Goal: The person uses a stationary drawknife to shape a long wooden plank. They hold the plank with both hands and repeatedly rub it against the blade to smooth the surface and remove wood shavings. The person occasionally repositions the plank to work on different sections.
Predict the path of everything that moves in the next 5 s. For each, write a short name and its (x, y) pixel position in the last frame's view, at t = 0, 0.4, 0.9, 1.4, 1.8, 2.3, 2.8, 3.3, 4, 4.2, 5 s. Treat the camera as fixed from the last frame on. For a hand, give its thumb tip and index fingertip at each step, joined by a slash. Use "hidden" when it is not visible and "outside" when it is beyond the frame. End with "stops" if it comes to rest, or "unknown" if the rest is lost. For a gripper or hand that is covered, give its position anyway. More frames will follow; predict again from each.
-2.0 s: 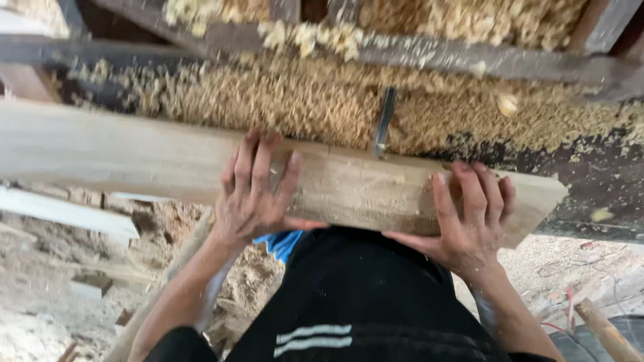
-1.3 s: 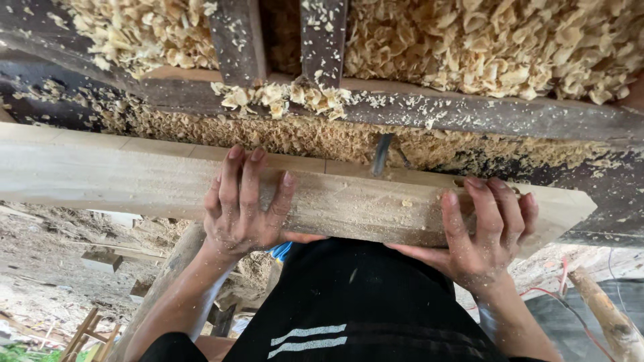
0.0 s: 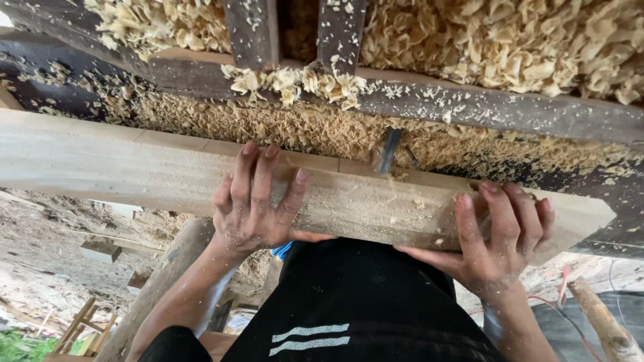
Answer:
long pale wooden plank: (282, 191) (278, 189) (283, 212) (289, 191) (287, 190) (286, 210) (295, 190) (286, 195) (295, 194) (296, 189) (292, 235)
left hand: (328, 241)/(299, 167) (329, 239)/(300, 160) (335, 249)/(305, 174) (337, 238)/(309, 163) (336, 239)/(307, 165) (345, 255)/(314, 177) (342, 242)/(317, 166) (342, 245)/(310, 163) (343, 247)/(317, 176) (347, 241)/(321, 167) (353, 267)/(321, 190)
right hand: (406, 252)/(463, 199) (415, 252)/(466, 196) (395, 252)/(457, 200) (410, 246)/(467, 195) (424, 251)/(477, 197) (397, 255)/(458, 200) (419, 249)/(472, 195) (422, 248)/(478, 189) (424, 253)/(479, 204) (421, 248)/(477, 193) (407, 271)/(464, 214)

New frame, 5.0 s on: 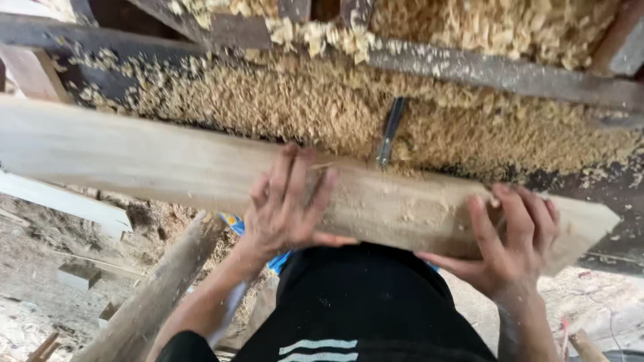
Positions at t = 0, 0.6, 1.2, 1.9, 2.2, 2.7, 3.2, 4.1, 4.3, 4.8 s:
long pale wooden plank: (302, 191) (314, 163) (314, 157) (304, 171) (302, 155) (305, 170) (303, 149) (309, 168) (311, 136) (300, 168)
left hand: (360, 225)/(334, 143) (357, 215)/(339, 135) (358, 210)/(344, 130) (359, 223)/(336, 133) (353, 216)/(323, 134) (363, 197)/(338, 108) (359, 216)/(335, 124) (355, 206)/(333, 122) (352, 207)/(330, 128) (357, 202)/(327, 112)
right hand: (412, 236)/(471, 171) (431, 225)/(486, 166) (433, 220)/(490, 160) (397, 225)/(448, 151) (428, 218)/(471, 166) (414, 206)/(463, 138) (414, 220)/(466, 156) (425, 216)/(466, 166) (417, 211)/(466, 148) (416, 208)/(457, 148)

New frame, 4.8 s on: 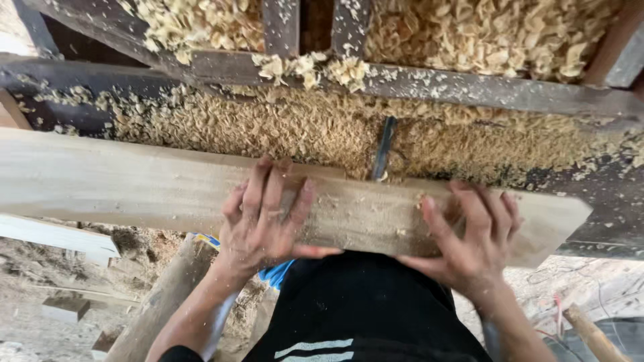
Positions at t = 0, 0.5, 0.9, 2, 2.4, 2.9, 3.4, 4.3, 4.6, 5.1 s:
long pale wooden plank: (285, 203) (281, 169) (273, 185) (269, 189) (279, 168) (280, 178) (270, 161) (278, 130) (268, 160) (271, 198)
left hand: (340, 233)/(307, 151) (332, 233)/(303, 159) (335, 232)/(304, 143) (312, 238)/(293, 161) (322, 225)/(323, 153) (337, 228)/(345, 155) (321, 207)/(325, 137) (311, 202)/(330, 135) (339, 198)/(326, 133) (280, 239)/(265, 165)
right hand: (397, 235)/(429, 178) (392, 244)/(421, 180) (376, 234)/(410, 168) (377, 243)/(399, 182) (387, 236)/(415, 191) (411, 233)/(445, 159) (383, 223)/(413, 154) (379, 215)/(412, 150) (401, 222)/(424, 141) (397, 243)/(430, 177)

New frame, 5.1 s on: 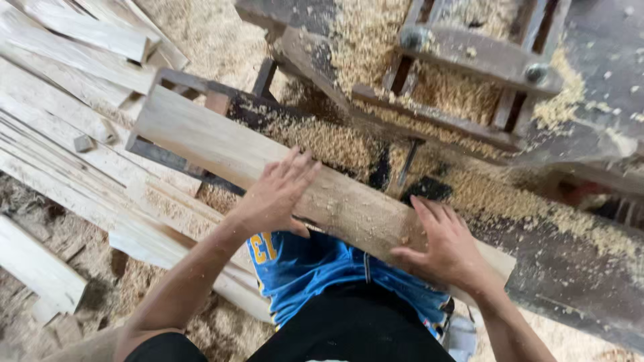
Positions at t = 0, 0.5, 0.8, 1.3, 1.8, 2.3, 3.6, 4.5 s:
long pale wooden plank: (312, 194) (316, 199) (331, 196) (328, 194) (330, 187) (331, 179) (341, 207) (346, 196)
left hand: (308, 233)/(319, 162) (324, 245)/(330, 180) (330, 224)/(318, 170) (331, 218)/(324, 167) (335, 211)/(328, 161) (340, 205)/(330, 153) (320, 230)/(307, 175) (320, 211)/(310, 164)
right hand: (399, 250)/(421, 198) (382, 254)/(422, 197) (392, 248)/(432, 204) (401, 251)/(437, 200) (402, 245)/(437, 196) (405, 234)/(439, 187) (397, 251)/(425, 200) (397, 244)/(428, 198)

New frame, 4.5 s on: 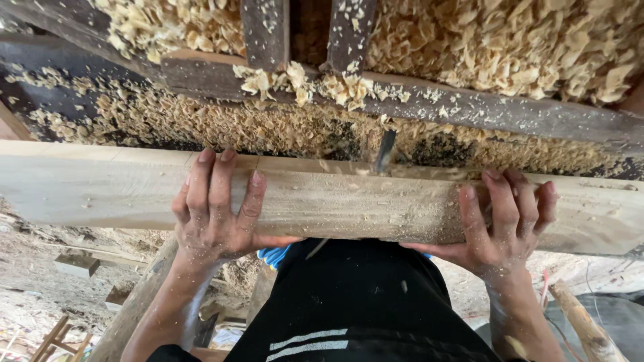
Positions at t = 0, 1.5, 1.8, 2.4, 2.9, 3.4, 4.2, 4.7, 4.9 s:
long pale wooden plank: (330, 199) (327, 193) (329, 178) (334, 200) (336, 194) (338, 196) (343, 205) (342, 203) (345, 208)
left hand: (295, 239)/(258, 167) (294, 237)/(260, 165) (294, 218)/(253, 138) (299, 243)/(269, 176) (301, 234)/(270, 156) (327, 239)/(268, 183) (313, 248)/(278, 182) (306, 244)/(276, 166) (323, 246)/(277, 175)
right hand: (409, 244)/(465, 184) (414, 242)/(464, 183) (413, 229)/(472, 161) (416, 247)/(469, 190) (420, 242)/(470, 182) (450, 237)/(488, 166) (428, 247)/(476, 192) (424, 253)/(479, 197) (442, 247)/(497, 189)

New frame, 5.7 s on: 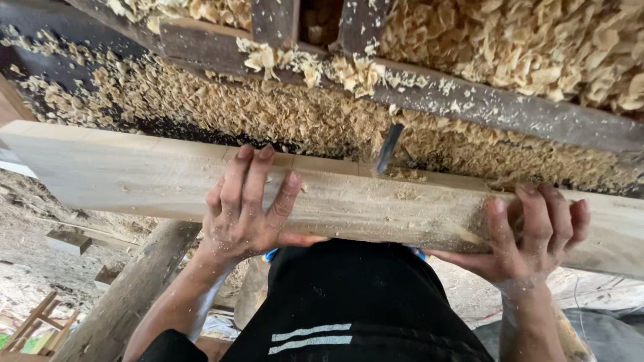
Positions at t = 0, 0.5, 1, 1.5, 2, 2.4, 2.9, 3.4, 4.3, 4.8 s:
long pale wooden plank: (352, 201) (349, 189) (354, 181) (362, 209) (363, 204) (358, 192) (367, 209) (368, 213) (369, 201) (380, 183)
left hand: (318, 242)/(293, 169) (317, 230)/(295, 147) (344, 236)/(291, 169) (331, 253)/(300, 181) (328, 246)/(303, 171) (327, 240)/(309, 159) (350, 250)/(308, 184) (339, 253)/(309, 188) (340, 240)/(309, 168) (331, 232)/(311, 154)
right hand: (435, 249)/(491, 197) (432, 248)/(494, 192) (476, 228)/(521, 156) (446, 245)/(502, 196) (446, 247)/(501, 197) (435, 251)/(502, 201) (463, 246)/(515, 184) (452, 245)/(513, 201) (460, 243)/(516, 187) (445, 239)/(518, 180)

